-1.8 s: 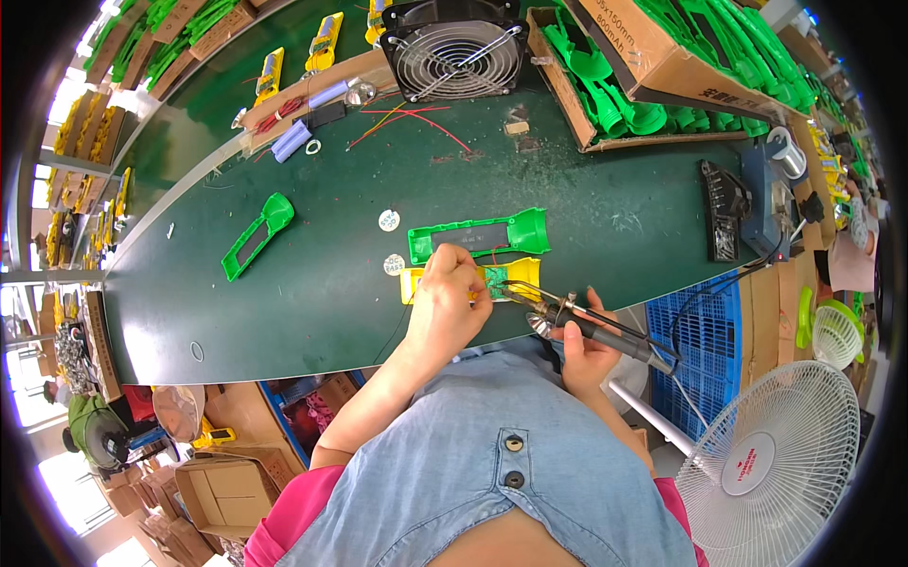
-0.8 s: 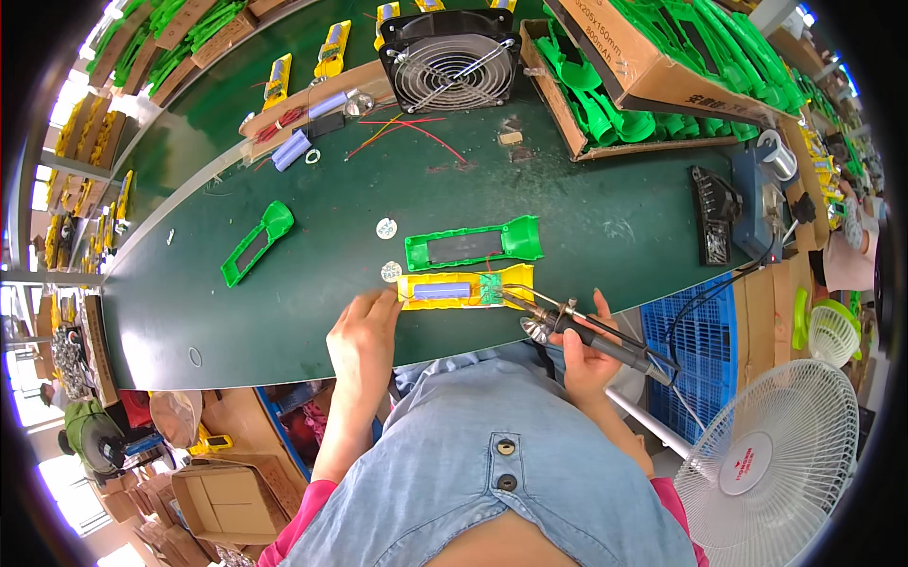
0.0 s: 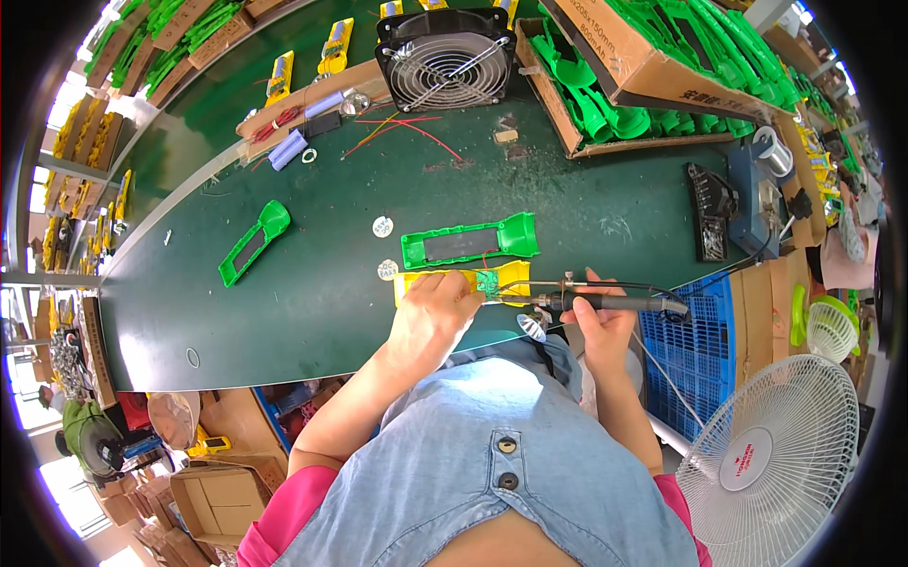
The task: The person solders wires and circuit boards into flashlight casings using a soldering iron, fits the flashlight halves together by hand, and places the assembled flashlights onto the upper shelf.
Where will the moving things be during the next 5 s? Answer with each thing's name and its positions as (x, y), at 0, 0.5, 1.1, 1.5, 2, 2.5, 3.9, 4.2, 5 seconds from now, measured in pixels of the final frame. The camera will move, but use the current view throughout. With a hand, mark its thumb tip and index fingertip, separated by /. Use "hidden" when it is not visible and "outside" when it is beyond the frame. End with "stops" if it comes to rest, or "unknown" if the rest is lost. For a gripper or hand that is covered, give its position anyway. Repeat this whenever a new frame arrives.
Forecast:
soldering iron: (596, 302) (592, 301) (620, 310) (661, 285) (664, 268) (651, 294) (845, 244) (591, 301) (549, 271)
yellow flashlight half with circuit board: (465, 285) (465, 285) (471, 283) (471, 283) (475, 96) outside hidden hidden hidden
green flashlight half with solar panel: (468, 242) (468, 242) (468, 242) (459, 244) (434, 49) outside outside outside hidden
yellow flashlight half with circuit board: hidden hidden hidden hidden hidden hidden (426, 306) (450, 313) (450, 313)
green flashlight half with solar panel: hidden hidden hidden hidden hidden hidden (790, 126) (519, 262) (480, 280)
left hand: (469, 311)/(481, 298) (470, 305)/(479, 298) (473, 296)/(484, 287) (396, 259)/(401, 239) (393, 122)/(344, 87) outside (504, 308)/(499, 256) (475, 275)/(478, 268) (440, 276)/(443, 276)
right hand: (577, 302)/(583, 282) (572, 300)/(578, 279) (606, 306)/(620, 283) (654, 283)/(664, 270) (657, 254)/(666, 244) (645, 277)/(661, 268) (822, 218)/(828, 197) (570, 298)/(573, 269) (534, 270)/(533, 262)

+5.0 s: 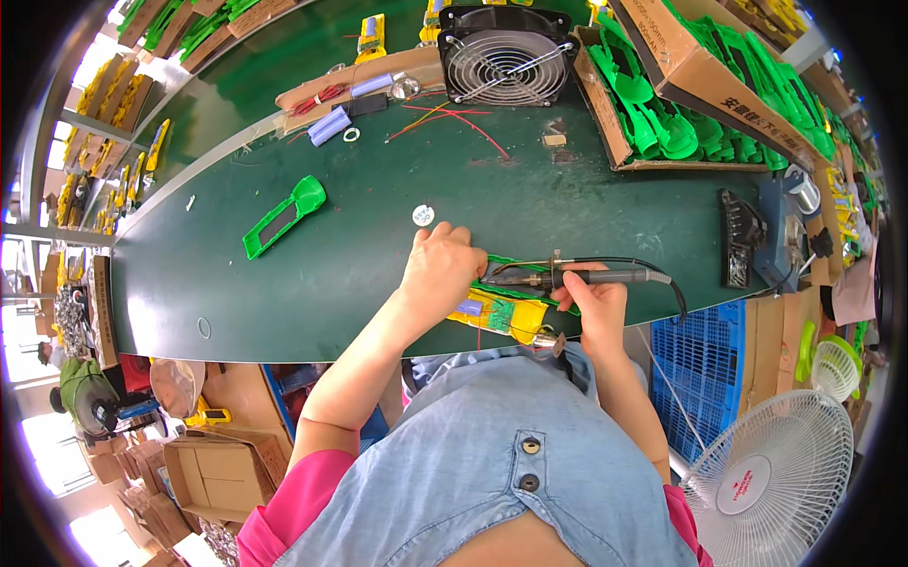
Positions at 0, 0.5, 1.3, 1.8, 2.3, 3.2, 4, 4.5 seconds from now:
soldering iron: (582, 278) (579, 279) (615, 302) (611, 297) (597, 304) (613, 291) (544, 312) (576, 283)
yellow flashlight half with circuit board: (490, 312) (490, 312) (490, 312) (476, 306) (478, 308) (478, 308) (473, 306) (498, 286)
green flashlight half with solar panel: (514, 279) (511, 279) (528, 282) (529, 281) (495, 275) (510, 242) stops
left hand: (473, 271)/(476, 271) (472, 270)/(469, 272) (468, 267)/(468, 269) (520, 307)/(531, 295) (507, 279)/(508, 280) (507, 276)/(506, 276) (508, 277)/(504, 277) (508, 325)/(514, 315)
right hand: (568, 275)/(567, 267) (562, 278)/(561, 270) (579, 314)/(613, 278) (579, 313)/(608, 276) (568, 310)/(587, 280) (595, 289)/(598, 276) (513, 347)/(544, 283) (544, 308)/(572, 249)

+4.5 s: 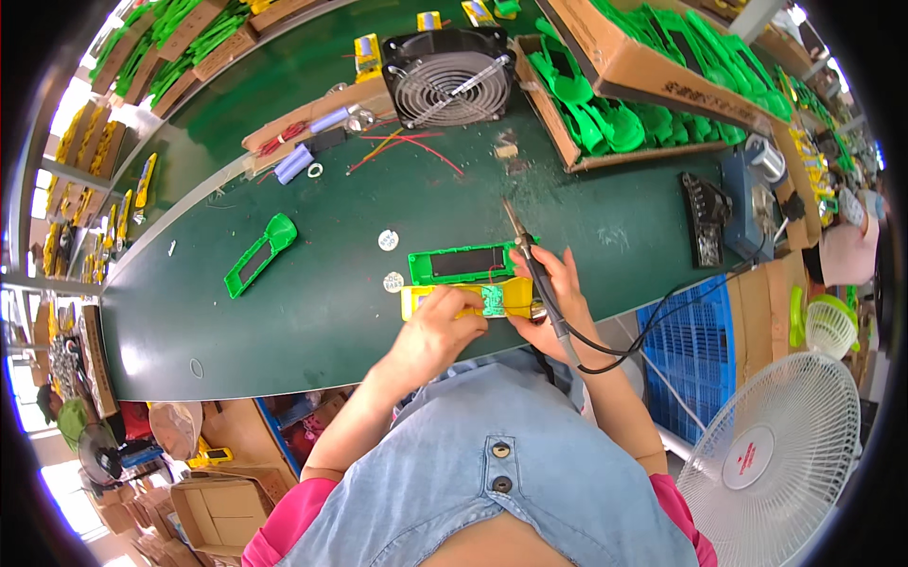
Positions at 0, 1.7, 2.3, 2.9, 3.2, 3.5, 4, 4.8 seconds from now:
soldering iron: (543, 286) (604, 333) (596, 347) (596, 346) (590, 346) (590, 345) (613, 333) (673, 286)
yellow flashlight half with circuit board: (468, 299) (474, 301) (468, 299) (470, 299) (469, 300) (469, 300) (468, 300) (493, 288)
left hand: (482, 335)/(486, 325) (478, 303)/(476, 300) (420, 331)/(410, 335) (477, 325)/(486, 312) (475, 328)/(485, 311) (475, 328)/(486, 311) (477, 322)/(488, 312) (453, 317)/(428, 295)
right hand: (516, 314)/(533, 254) (578, 333)/(593, 314) (568, 341)/(580, 324) (568, 343)/(580, 324) (565, 343)/(579, 324) (562, 342)/(574, 324) (587, 328)/(598, 312) (664, 269)/(673, 258)

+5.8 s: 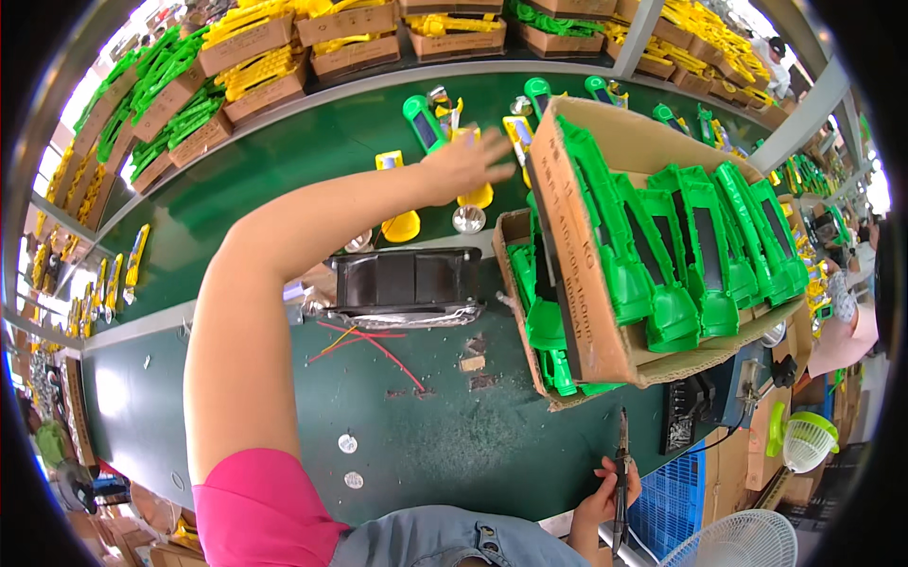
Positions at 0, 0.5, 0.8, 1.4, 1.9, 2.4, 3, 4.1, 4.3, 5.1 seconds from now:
soldering iron: (621, 479) (700, 480) (791, 279) (790, 470) (512, 505) (511, 480) (504, 483) (530, 506) (530, 503) (516, 497)
yellow flashlight half with circuit board: (471, 170) (366, 129) (369, 492) (383, 508) (389, 519) (389, 519) (389, 519) (389, 519) (389, 519) (407, 518)
green flashlight half with solar panel: hidden hidden (762, 233) (735, 435) (426, 548) (431, 534) (428, 528) (440, 532) (443, 531) (425, 540)
left hand: (471, 178)/(493, 159) (393, 164)/(422, 115) (403, 514)/(411, 489) (442, 521)/(445, 514) (388, 491)/(390, 485) (399, 469)/(406, 467) (401, 475)/(406, 474) (392, 474)/(403, 472) (394, 472)/(402, 471) (436, 517)/(445, 513)
right hand: (613, 474)/(630, 465) (696, 466)/(716, 456) (763, 242)/(793, 211) (752, 422)/(786, 390) (500, 505)/(497, 494) (503, 481)/(503, 470) (490, 483)/(492, 473) (503, 514)/(522, 493) (504, 508)/(525, 489) (492, 504)/(505, 483)

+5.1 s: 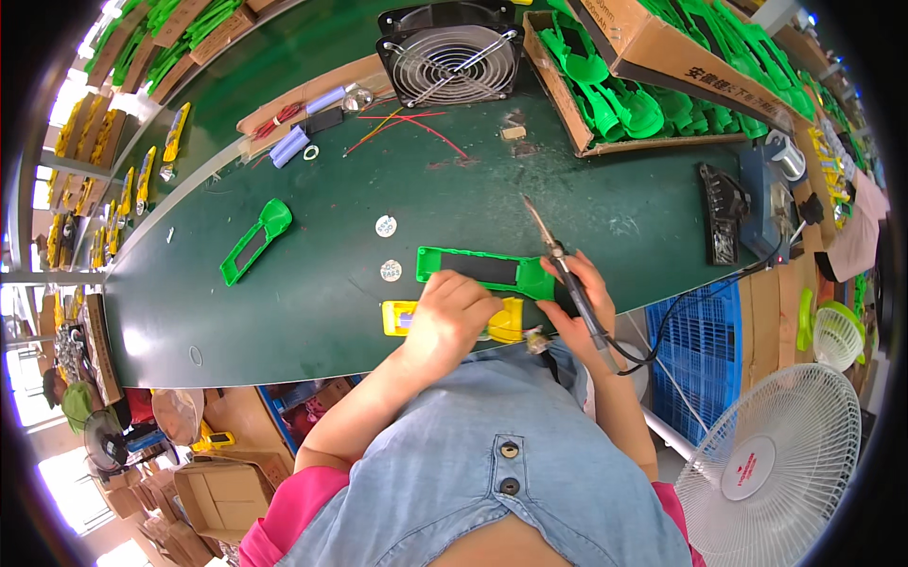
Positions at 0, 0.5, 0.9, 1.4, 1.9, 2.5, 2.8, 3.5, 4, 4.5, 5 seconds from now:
soldering iron: (573, 286) (613, 277) (597, 270) (617, 306) (535, 302) (545, 282) (562, 313) (593, 343) stops
yellow flashlight half with circuit board: (451, 319) (452, 311) (452, 311) (452, 311) (451, 311) (461, 298) stops
left hand: (486, 312)/(497, 302) (485, 276)/(489, 276) (483, 277)/(489, 276) unknown
right hand: (546, 301)/(562, 262) (598, 282)/(605, 264) (575, 274)/(579, 258) (584, 302)/(593, 281) (506, 337)/(531, 273) (514, 312)/(538, 252) (532, 337)/(555, 301) (563, 334)/(578, 319) (557, 335)/(572, 319) (560, 334)/(574, 318) (569, 334)/(584, 319)

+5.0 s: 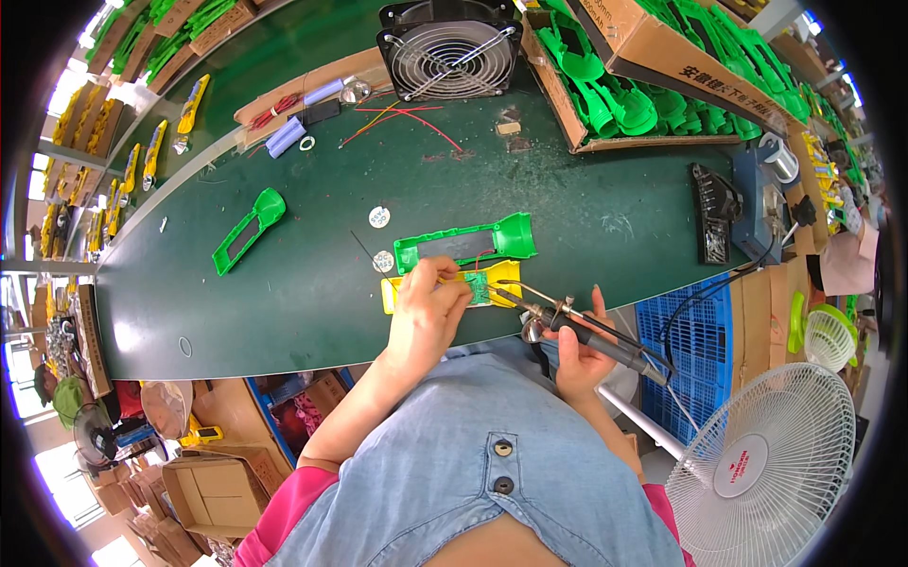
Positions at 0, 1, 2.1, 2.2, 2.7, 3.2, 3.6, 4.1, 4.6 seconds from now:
soldering iron: (589, 337) (593, 337) (614, 319) (621, 315) (670, 293) (720, 292) (818, 213) (784, 226) (740, 241)
yellow flashlight half with circuit board: (453, 288) (453, 288) (454, 288) (454, 286) (457, 291) (384, 26) (362, 24) (380, 17) (380, 17)
green flashlight half with solar panel: (463, 245) (463, 245) (463, 245) (463, 245) (447, 264) outside (347, 14) (367, 7) (367, 7)
green flashlight half with solar panel: hidden hidden hidden hidden hidden hidden hidden (784, 86) (676, 191)
green flashlight casing shell: (248, 231) (248, 231) (248, 231) (248, 231) (248, 231) (248, 231) (248, 231) (248, 231) (285, 220)
left hand: (463, 294)/(461, 289) (461, 318)/(472, 300) (462, 321)/(472, 299) (460, 313)/(472, 291) (400, 286)/(398, 266) (330, 77)/(293, 52) (354, 53)/(327, 39) (195, 221)/(191, 218) (304, 235)/(297, 201)
right hand: (561, 328)/(576, 313) (565, 326)/(577, 311) (592, 314)/(605, 295) (608, 309)/(622, 290) (662, 283)/(672, 274) (717, 279)/(725, 273) (822, 204)/(828, 195) (791, 92)/(781, 65) (710, 264)/(731, 236)

